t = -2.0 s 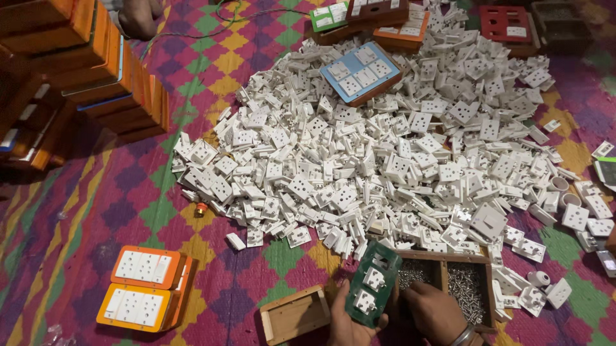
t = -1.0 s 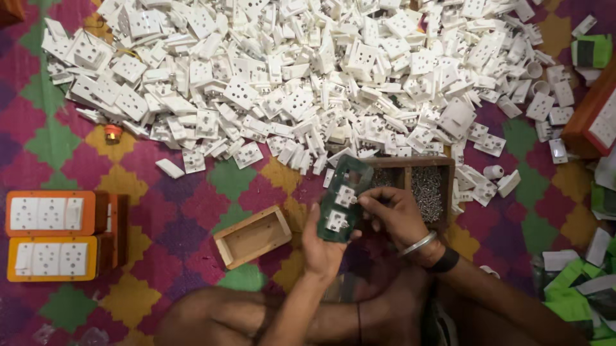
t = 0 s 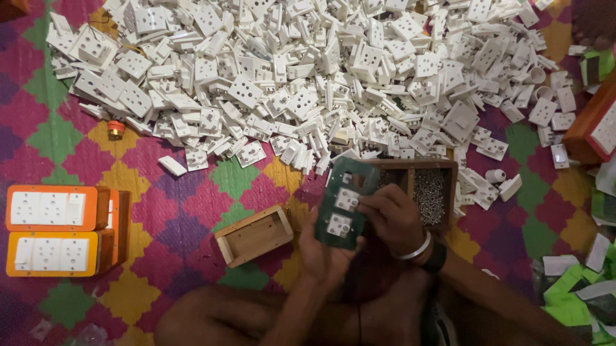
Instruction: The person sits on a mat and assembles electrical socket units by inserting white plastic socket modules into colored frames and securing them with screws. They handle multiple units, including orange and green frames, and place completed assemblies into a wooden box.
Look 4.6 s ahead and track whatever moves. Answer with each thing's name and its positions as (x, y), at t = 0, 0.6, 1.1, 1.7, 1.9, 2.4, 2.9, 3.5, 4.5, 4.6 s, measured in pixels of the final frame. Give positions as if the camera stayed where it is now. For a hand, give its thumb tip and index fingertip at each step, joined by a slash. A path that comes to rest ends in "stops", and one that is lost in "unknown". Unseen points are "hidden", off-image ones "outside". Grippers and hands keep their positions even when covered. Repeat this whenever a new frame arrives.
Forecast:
green faceplate with white sockets: (346, 204) (344, 202) (346, 204) (337, 201) (328, 199) (341, 200) (360, 210) stops
left hand: (312, 208)/(338, 197) (311, 207)/(336, 197) (313, 209)/(339, 197) (304, 206)/(331, 194) (298, 205)/(322, 194) (310, 204)/(333, 197) (334, 211)/(350, 202) (338, 215)/(355, 208) stops
right hand: (359, 208)/(366, 202) (359, 209)/(359, 195) (363, 209)/(364, 199) (363, 229)/(366, 215) (371, 215)/(374, 213) (380, 209)/(376, 206) (381, 209)/(378, 202) (369, 210)/(371, 203) (373, 197)/(375, 199) (374, 199)/(374, 200)

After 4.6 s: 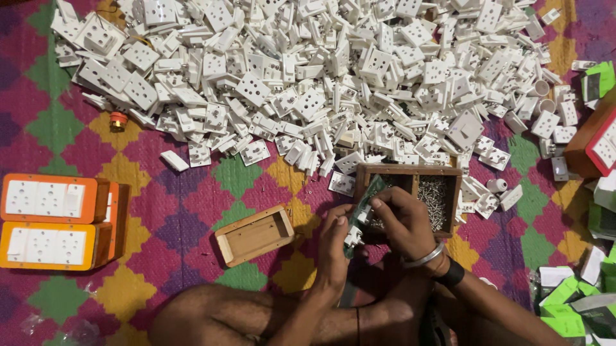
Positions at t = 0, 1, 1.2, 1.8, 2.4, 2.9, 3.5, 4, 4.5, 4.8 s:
green faceplate with white sockets: (362, 214) (334, 199) (335, 200) (362, 213) (362, 215) (360, 213) (364, 211) (367, 212) (368, 213) (367, 219)
left hand: (340, 217)/(357, 210) (312, 205)/(325, 193) (310, 203)/(325, 192) (336, 215)/(353, 208) (340, 217)/(357, 211) (339, 216)/(356, 210) (346, 222)/(360, 213) (349, 223)/(362, 214) (353, 227)/(366, 214) (375, 245)/(363, 210)
right hand: (376, 203)/(376, 205) (373, 220)/(369, 211) (375, 214)/(376, 211) (381, 211)/(382, 204) (373, 215)/(372, 209) (369, 215)/(374, 208) (372, 212)/(377, 208) (376, 208)/(386, 203) (375, 214)/(387, 204) (395, 197)/(389, 194)

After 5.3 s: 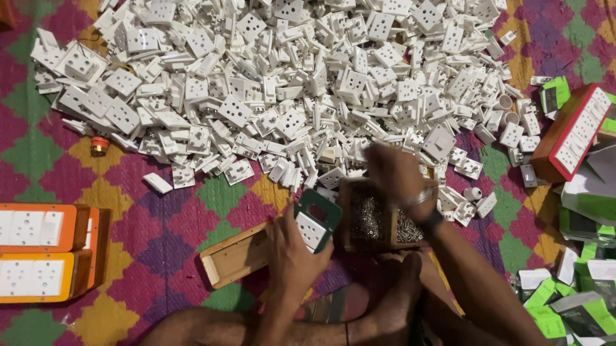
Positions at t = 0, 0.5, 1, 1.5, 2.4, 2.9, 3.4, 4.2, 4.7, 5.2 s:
green faceplate with white sockets: (308, 229) (318, 230) (323, 232) (329, 230) (331, 234) (336, 232) (353, 216) (341, 234) (336, 239) (344, 239)
small white switch module: hidden (396, 161) (358, 218) (343, 219) (345, 222) (348, 219) (364, 206) (354, 224) (349, 228) (356, 229)
left hand: (328, 240)/(291, 201) (332, 240)/(302, 202) (332, 246)/(310, 198) (334, 254)/(315, 203) (340, 252)/(320, 205) (345, 250)/(322, 205) (359, 233)/(336, 193) (349, 253)/(326, 206) (345, 258)/(323, 211) (347, 257)/(331, 211)
right hand: (361, 153)/(362, 156) (381, 163)/(398, 151) (361, 225)/(358, 204) (362, 223)/(357, 209) (371, 238)/(366, 232) (365, 233)/(364, 228) (378, 212)/(388, 194) (413, 213)/(415, 205) (409, 214)/(412, 212) (401, 219)/(397, 215)

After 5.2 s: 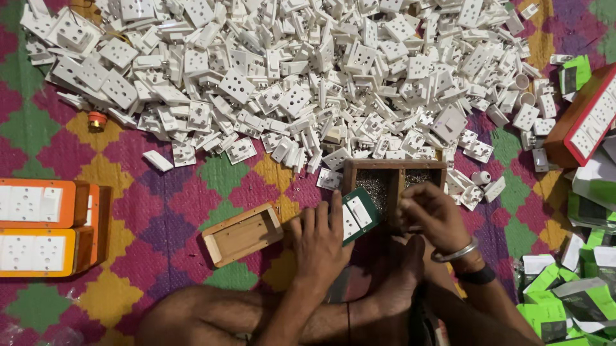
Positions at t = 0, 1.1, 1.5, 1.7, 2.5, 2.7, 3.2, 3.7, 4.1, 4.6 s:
green faceplate with white sockets: (346, 221) (306, 205) (317, 204) (316, 205) (339, 215) (341, 218) (327, 205) (324, 207) (335, 214) (332, 214)
small white switch module: (359, 211) (318, 190) (330, 193) (329, 192) (353, 204) (356, 207) (331, 188) (329, 183) (342, 191) (336, 189)
left hand: (349, 238)/(335, 192) (322, 215)/(291, 176) (327, 218)/(301, 176) (325, 219)/(301, 177) (336, 236)/(331, 186) (349, 237)/(337, 191) (338, 226)/(332, 192) (313, 205)/(321, 184) (323, 215)/(326, 187) (315, 210)/(332, 196)
right hand: (405, 202)/(402, 198) (315, 294)/(321, 290) (319, 289)/(310, 276) (328, 276)/(320, 265) (356, 196)/(361, 187) (356, 192)/(359, 181) (376, 190)/(379, 185) (364, 205)/(365, 201) (361, 192)/(358, 194) (353, 192)/(353, 189)

